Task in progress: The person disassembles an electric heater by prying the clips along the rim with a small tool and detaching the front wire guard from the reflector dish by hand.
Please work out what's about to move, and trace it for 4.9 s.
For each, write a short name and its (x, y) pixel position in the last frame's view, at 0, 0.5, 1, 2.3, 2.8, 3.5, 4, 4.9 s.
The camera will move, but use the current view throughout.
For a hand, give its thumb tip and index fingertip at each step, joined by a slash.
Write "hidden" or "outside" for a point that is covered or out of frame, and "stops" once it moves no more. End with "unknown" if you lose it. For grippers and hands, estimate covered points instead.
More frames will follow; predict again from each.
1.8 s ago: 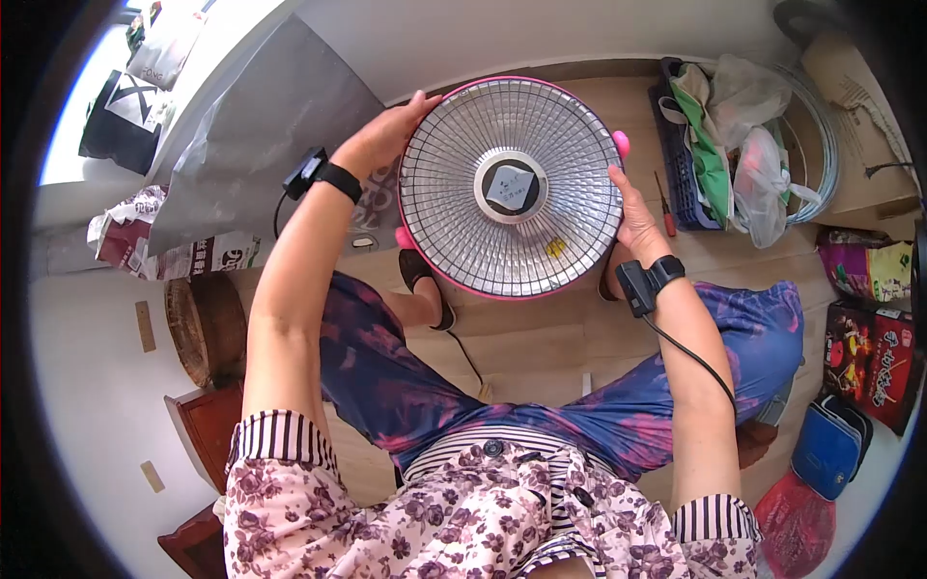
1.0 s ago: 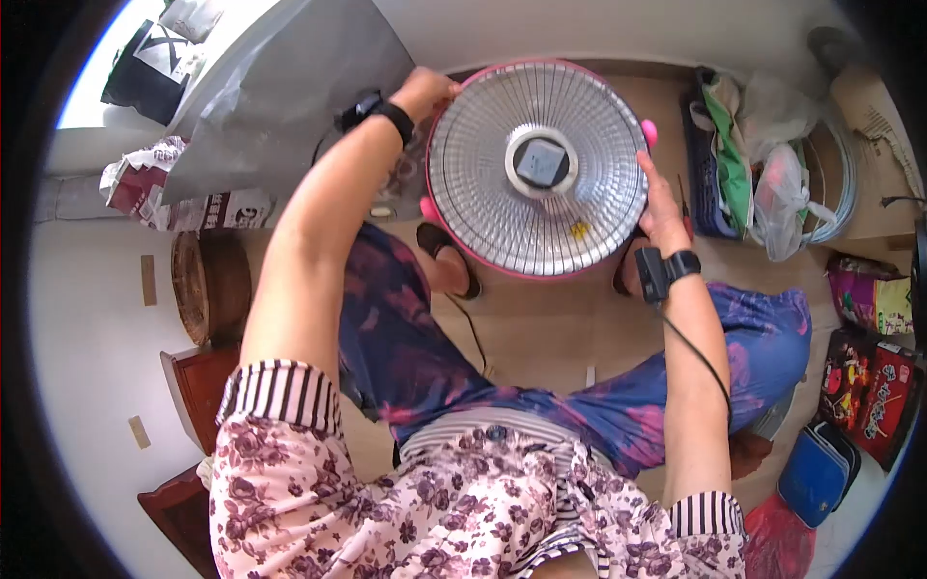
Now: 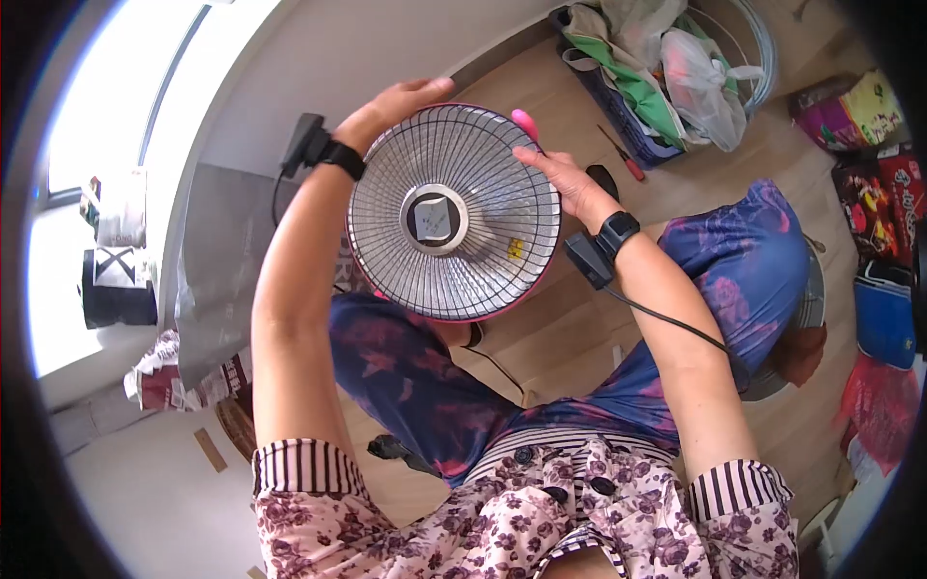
left hand: (449, 86)/(439, 86) (489, 123)/(476, 110) (481, 125)/(472, 112) (337, 187)/(345, 197) (355, 243)/(367, 231) (362, 247)/(375, 236) (361, 245)/(371, 235) (374, 226)/(375, 227)
right hand: (518, 151)/(511, 158) (590, 120)/(564, 127) (548, 110)/(526, 84) (528, 182)/(525, 164) (530, 173)/(529, 159) (532, 171)/(530, 158) (530, 171)/(532, 157) (522, 172)/(519, 163)

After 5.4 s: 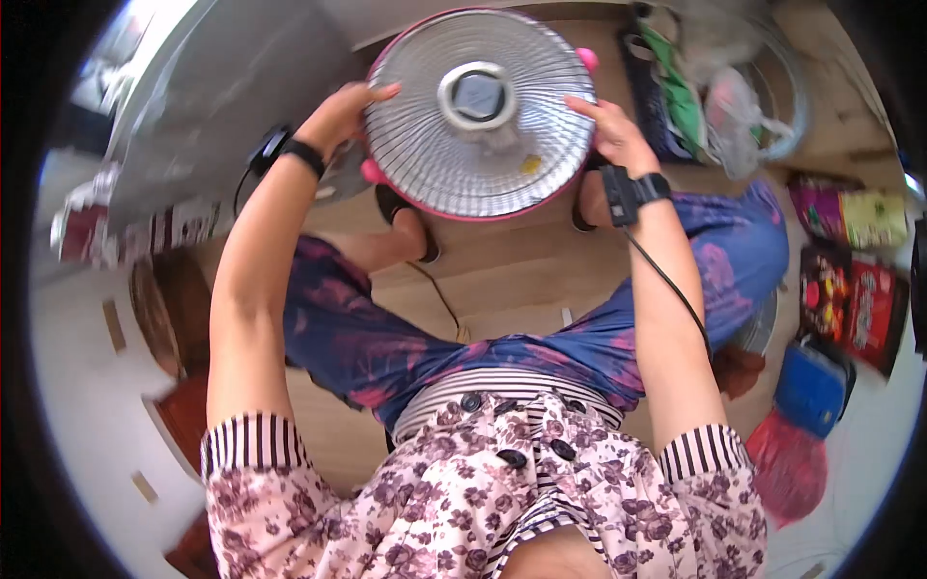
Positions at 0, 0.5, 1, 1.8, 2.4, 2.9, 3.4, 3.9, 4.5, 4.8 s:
pink electric dish heater with wire guard: (479, 114) (488, 110) (491, 112) (487, 117) (502, 108) (496, 109) (495, 109) (492, 105) (500, 99) (494, 96)
left hand: (401, 87)/(397, 100) (395, 82)/(373, 89) (393, 82)/(385, 91) (375, 106)/(372, 112) (487, 39)/(478, 23) (495, 18)/(475, 29) (553, 51)/(520, 38) (561, 51)/(533, 45) (569, 52)/(533, 43) outside
right hand: (568, 101)/(562, 98) (617, 91)/(574, 97) (606, 100)/(570, 94) (585, 103)/(559, 103) (593, 104)/(561, 96) (585, 106)/(555, 99) (583, 105)/(558, 105) (629, 59)/(618, 82) (559, 87)/(557, 74) (561, 93)/(555, 79)

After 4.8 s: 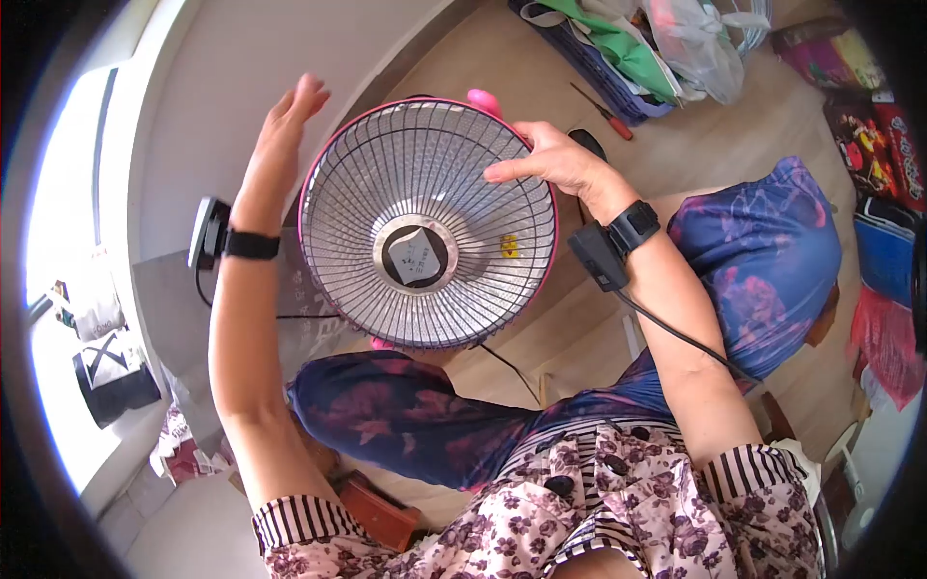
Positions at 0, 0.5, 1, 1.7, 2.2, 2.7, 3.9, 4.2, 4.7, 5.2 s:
pink electric dish heater with wire guard: (429, 223) (413, 223) (420, 204) (401, 243) (403, 238) (408, 242) (405, 238) stops
left hand: (306, 79)/(320, 83) (262, 281)/(300, 272) (307, 302)/(268, 284) (287, 292)/(288, 272) (338, 283)/(310, 247) (333, 286)/(311, 248) (335, 279)/(308, 251) (335, 265)/(301, 257) (321, 260)/(298, 255) (336, 253)/(301, 242)
right hand: (491, 176)/(479, 144) (491, 159)/(481, 141) (502, 145)/(493, 128) (495, 145)/(486, 132) (489, 146)/(480, 135) (494, 95)/(458, 112) (498, 187)/(502, 162) (494, 182)/(501, 147) (486, 172)/(494, 134) (485, 183)/(490, 153)

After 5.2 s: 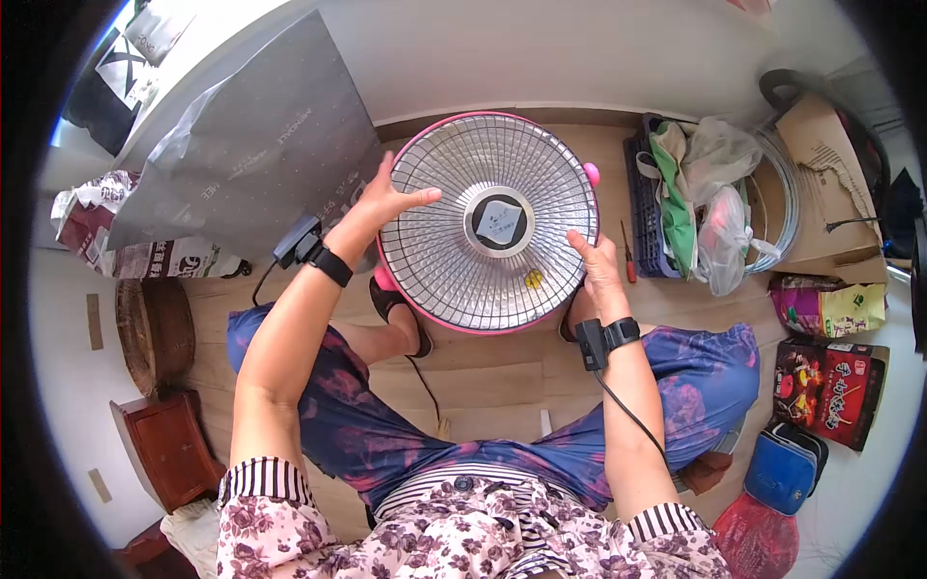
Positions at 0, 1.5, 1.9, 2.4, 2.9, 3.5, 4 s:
left hand: (434, 191)/(396, 163) (443, 188)/(413, 150) stops
right hand: (569, 234)/(571, 223) (570, 220)/(611, 200) (567, 156)/(561, 152) (566, 171)/(557, 175) (643, 87)/(633, 101) (656, 82)/(649, 101) (632, 85)/(630, 88)

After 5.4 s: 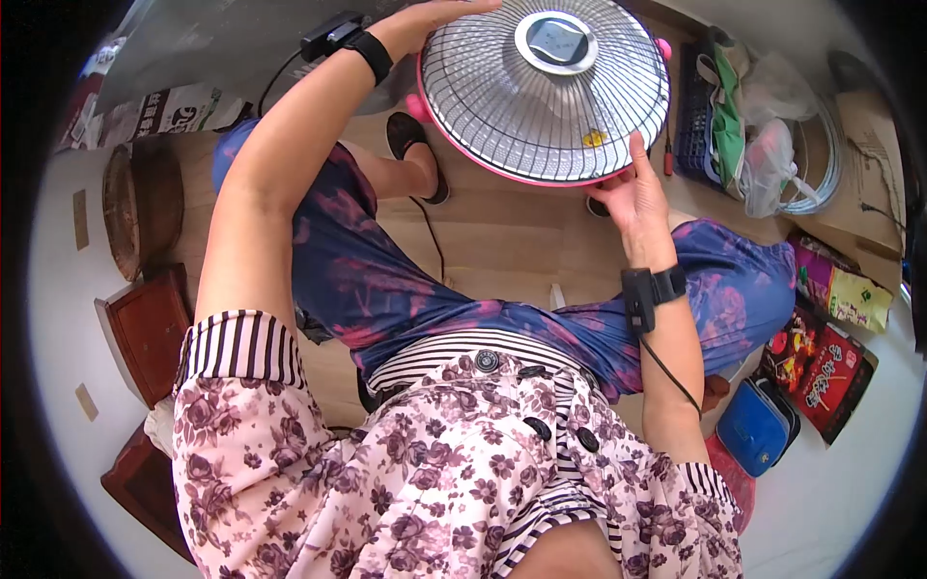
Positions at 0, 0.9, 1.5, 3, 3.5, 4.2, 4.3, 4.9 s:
pink electric dish heater with wire guard: (543, 81) (549, 69) (546, 61) (545, 64) (549, 70) (550, 68) stops
left hand: (497, 6)/(482, 12) (422, 67)/(400, 64) (457, 114)/(446, 116) (452, 110)/(461, 118) (463, 124)/(471, 117) (465, 120)/(468, 121) (464, 122)/(467, 120) (451, 140)/(457, 129)
right hand: (634, 134)/(615, 135) (608, 135)/(602, 137) (601, 138)/(642, 115) (552, 157)/(624, 115) (653, 125)/(640, 115) (654, 127)/(646, 124) (665, 131)/(659, 133) (626, 111)/(631, 107)

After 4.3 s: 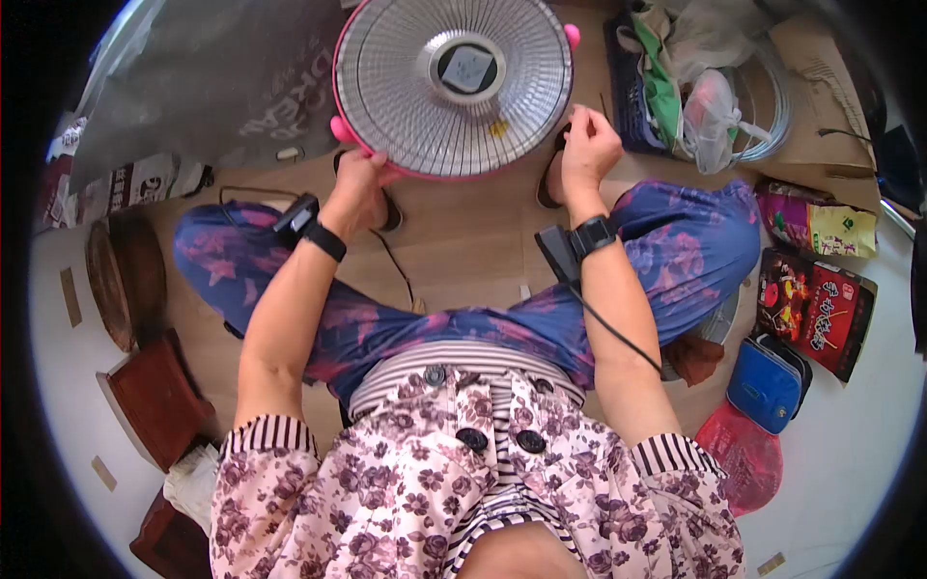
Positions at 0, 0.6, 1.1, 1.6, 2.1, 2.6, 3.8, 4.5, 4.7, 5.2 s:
pink electric dish heater with wire guard: (452, 75) (454, 69) (450, 69) (454, 58) (451, 54) (451, 54) (461, 54) (450, 54) (445, 62) (430, 66)
left hand: (386, 148)/(390, 145) (373, 168)/(380, 156) (324, 21)/(323, 22) (357, 5)/(364, 14) outside outside outside outside outside outside
right hand: (580, 107)/(577, 111) (536, 98)/(547, 93) (536, 99)/(546, 95) (531, 101)/(547, 95) (529, 103)/(549, 94) (529, 102)/(549, 93) (532, 100)/(552, 90) (517, 91)/(567, 67) (507, 102)/(567, 70) (489, 73)/(498, 15)

